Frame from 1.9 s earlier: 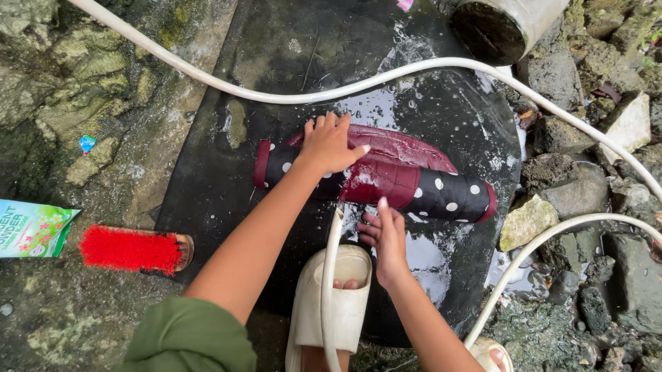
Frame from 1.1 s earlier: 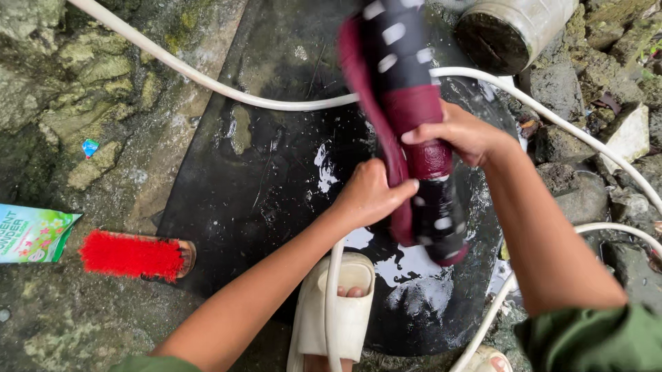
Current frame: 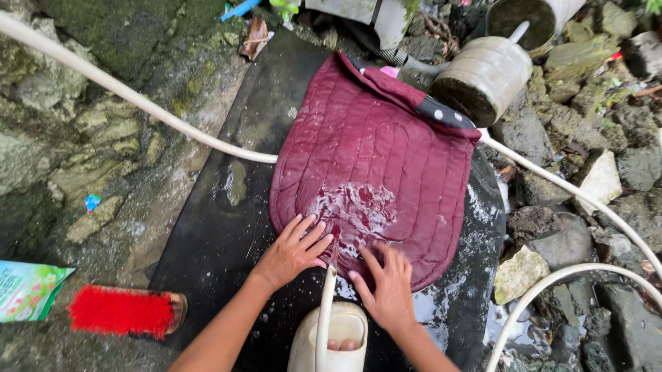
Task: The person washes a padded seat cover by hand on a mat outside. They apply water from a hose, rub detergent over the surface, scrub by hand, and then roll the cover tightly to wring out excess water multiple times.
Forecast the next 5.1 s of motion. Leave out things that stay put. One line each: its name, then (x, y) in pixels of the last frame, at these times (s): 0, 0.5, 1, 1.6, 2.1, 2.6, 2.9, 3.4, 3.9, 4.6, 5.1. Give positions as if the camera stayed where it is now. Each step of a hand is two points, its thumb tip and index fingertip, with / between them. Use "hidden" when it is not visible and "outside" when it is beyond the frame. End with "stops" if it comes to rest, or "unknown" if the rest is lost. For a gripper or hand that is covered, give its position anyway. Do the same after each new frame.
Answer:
maroon padded seat cover with polka-dot back: (374, 170) (373, 169) (369, 198) (366, 188) (369, 181) (370, 176) (368, 174) (367, 190) (363, 197) (369, 187) (367, 184)
white water hose: (326, 305) (361, 289) (333, 287) (331, 294) stops
left hand: (324, 266)/(329, 236) (345, 224)/(333, 235) (349, 248)/(350, 256) (364, 297)/(359, 277) (364, 268)/(358, 255) (364, 262)/(357, 249) (366, 250)/(360, 237) (350, 259)/(343, 253) (355, 253)/(346, 250) (356, 236)/(346, 218) (352, 209)/(338, 219)
right hand: (352, 276)/(367, 251) (353, 314)/(374, 281) (322, 303)/(337, 258) (371, 286)/(375, 271) (368, 284)/(376, 260) (378, 269)/(387, 248) (378, 243)/(388, 239) (374, 258)/(380, 266) (398, 256)/(403, 254) (387, 216)/(392, 215) (380, 214)/(385, 221)

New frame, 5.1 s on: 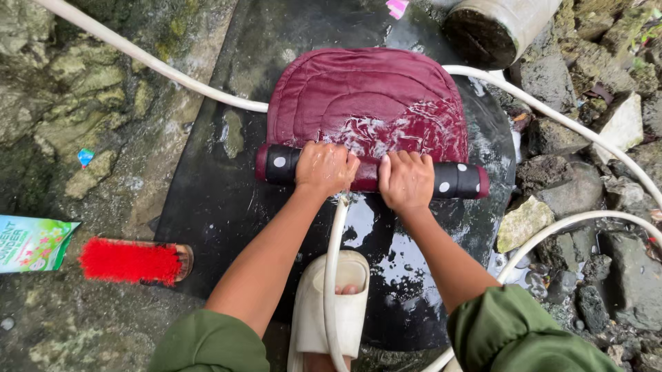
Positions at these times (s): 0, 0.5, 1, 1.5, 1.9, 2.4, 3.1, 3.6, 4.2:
maroon padded seat cover with polka-dot back: (370, 126) (357, 164) (359, 158) (362, 146) (359, 190) (359, 188) (360, 175) (356, 182) (365, 166)
left hand: (354, 154)/(339, 165) (346, 199)/(334, 183) (354, 172)/(345, 165) (357, 149)/(342, 149) (348, 200)/(333, 198) (350, 193)/(338, 187) (349, 165)/(337, 170) (354, 198)/(337, 172) (359, 117)/(344, 76)
right hand: (384, 159)/(389, 167) (372, 186)/(376, 193) (370, 180)/(377, 176) (367, 154)/(376, 160) (366, 204)/(369, 199) (366, 192)/(372, 197) (359, 162)/(370, 174) (361, 187)/(366, 160) (374, 112)/(386, 76)

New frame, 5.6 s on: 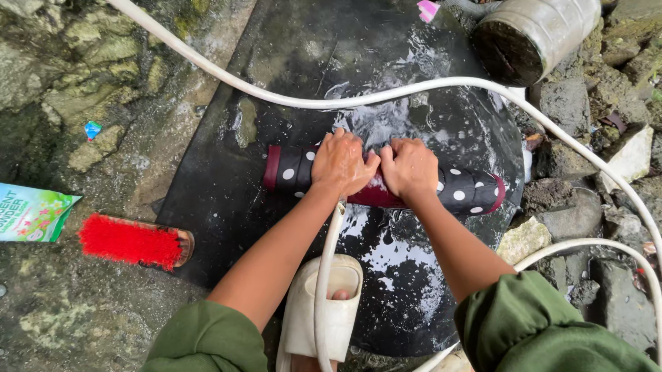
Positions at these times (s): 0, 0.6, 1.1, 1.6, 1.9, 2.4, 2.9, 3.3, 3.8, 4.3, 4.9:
maroon padded seat cover with polka-dot back: (381, 182) (383, 180) (315, 200) (318, 196) (271, 186) (278, 188) (272, 181) (279, 195) (266, 192) (286, 180) (286, 180)
white water hose: (329, 248) (329, 248) (329, 248) (329, 248) (329, 248) (329, 248) (329, 248) (329, 248) (326, 241) (339, 227) (262, 308)
left hand: (374, 154)/(355, 155) (372, 161)/(348, 158) (369, 213)/(358, 186) (383, 185)/(359, 185) (328, 162)/(312, 162) (372, 165)/(348, 164) (366, 146)/(350, 160) (336, 222)/(324, 158) (296, 227)/(280, 170) (182, 215)/(177, 145) outside
right hand: (387, 147)/(392, 155) (457, 167)/(464, 175) (399, 208)/(405, 188) (401, 184)/(401, 180) (384, 160)/(393, 144) (383, 149)/(393, 149) (390, 134)/(389, 140) (396, 175)/(407, 172) (307, 292)/(322, 261) (338, 271)/(353, 233) outside/(256, 316)

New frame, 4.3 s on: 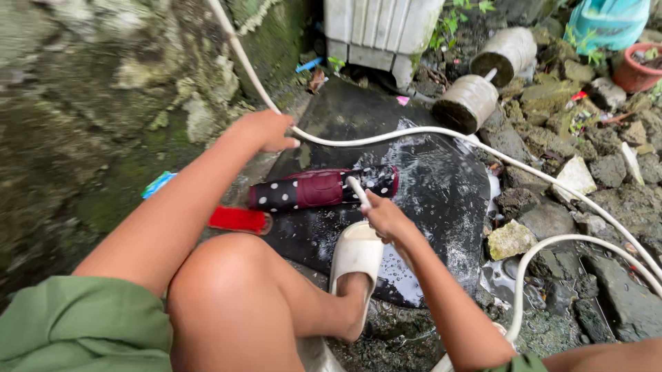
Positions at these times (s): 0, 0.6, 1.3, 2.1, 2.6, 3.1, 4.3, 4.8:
maroon padded seat cover with polka-dot back: (323, 189) (323, 189) (323, 189) (323, 189) (323, 189) (323, 199) (393, 214) (395, 217)
white water hose: (362, 196) (325, 205) (306, 206) (320, 217) (329, 212) stops
left hand: (295, 148)/(292, 127) (215, 180)/(208, 153) (222, 211)/(219, 187) (250, 203)/(251, 177) (282, 201)/(283, 189) (292, 222)/(291, 182) (347, 188)/(343, 164) (351, 193)/(345, 188)
right hand: (365, 211)/(371, 193) (331, 218)/(327, 195) (314, 218)/(308, 196) (326, 222)/(318, 199) (333, 236)/(336, 216) (356, 210)/(356, 220) (411, 194)/(402, 215) (408, 204)/(423, 214)

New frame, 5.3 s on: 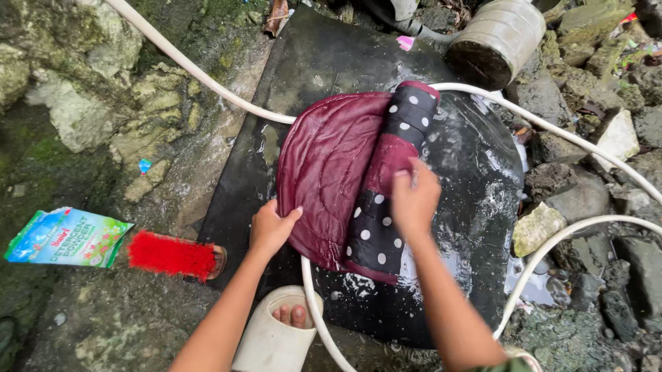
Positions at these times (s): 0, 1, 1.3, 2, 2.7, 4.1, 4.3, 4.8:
maroon padded seat cover with polka-dot back: (357, 181) (389, 191) (372, 185) (387, 209) stops
white water hose: (309, 295) (309, 295) (309, 295) (355, 302) outside outside outside outside
left hand: (302, 207)/(286, 208) (287, 166)/(287, 154) (261, 225)/(252, 227) (258, 214)/(255, 198) (253, 227)/(249, 190) unknown
right hand: (403, 176)/(409, 163) (493, 192)/(500, 189) (465, 258)/(469, 262) (362, 273)/(357, 246) (502, 271)/(466, 221) (421, 257)/(406, 194) (466, 262)/(446, 209) (539, 263)/(508, 203)

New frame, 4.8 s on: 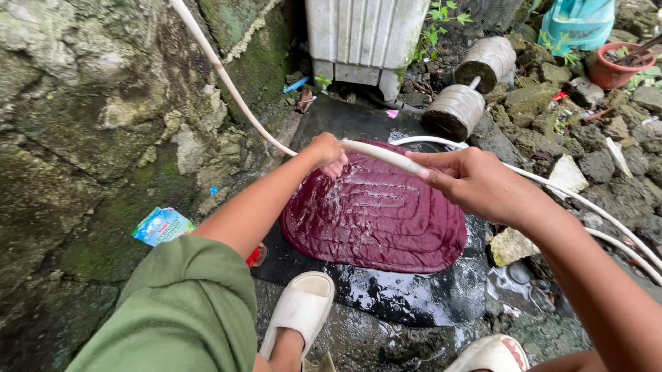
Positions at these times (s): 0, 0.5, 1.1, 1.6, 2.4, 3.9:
white water hose: (388, 156) (397, 151) (416, 168) (437, 184) (484, 189) (371, 224)
left hand: (341, 146)/(343, 158) (340, 118)/(348, 133) (365, 145)/(368, 156) (387, 180)/(384, 194) (431, 176)/(436, 191) (360, 228)/(342, 237)
right hand: (420, 178)/(408, 160) (431, 176)/(419, 159) (449, 186)/(436, 171) (476, 200)/(463, 192) (530, 203)/(510, 196) (391, 246)/(380, 223)

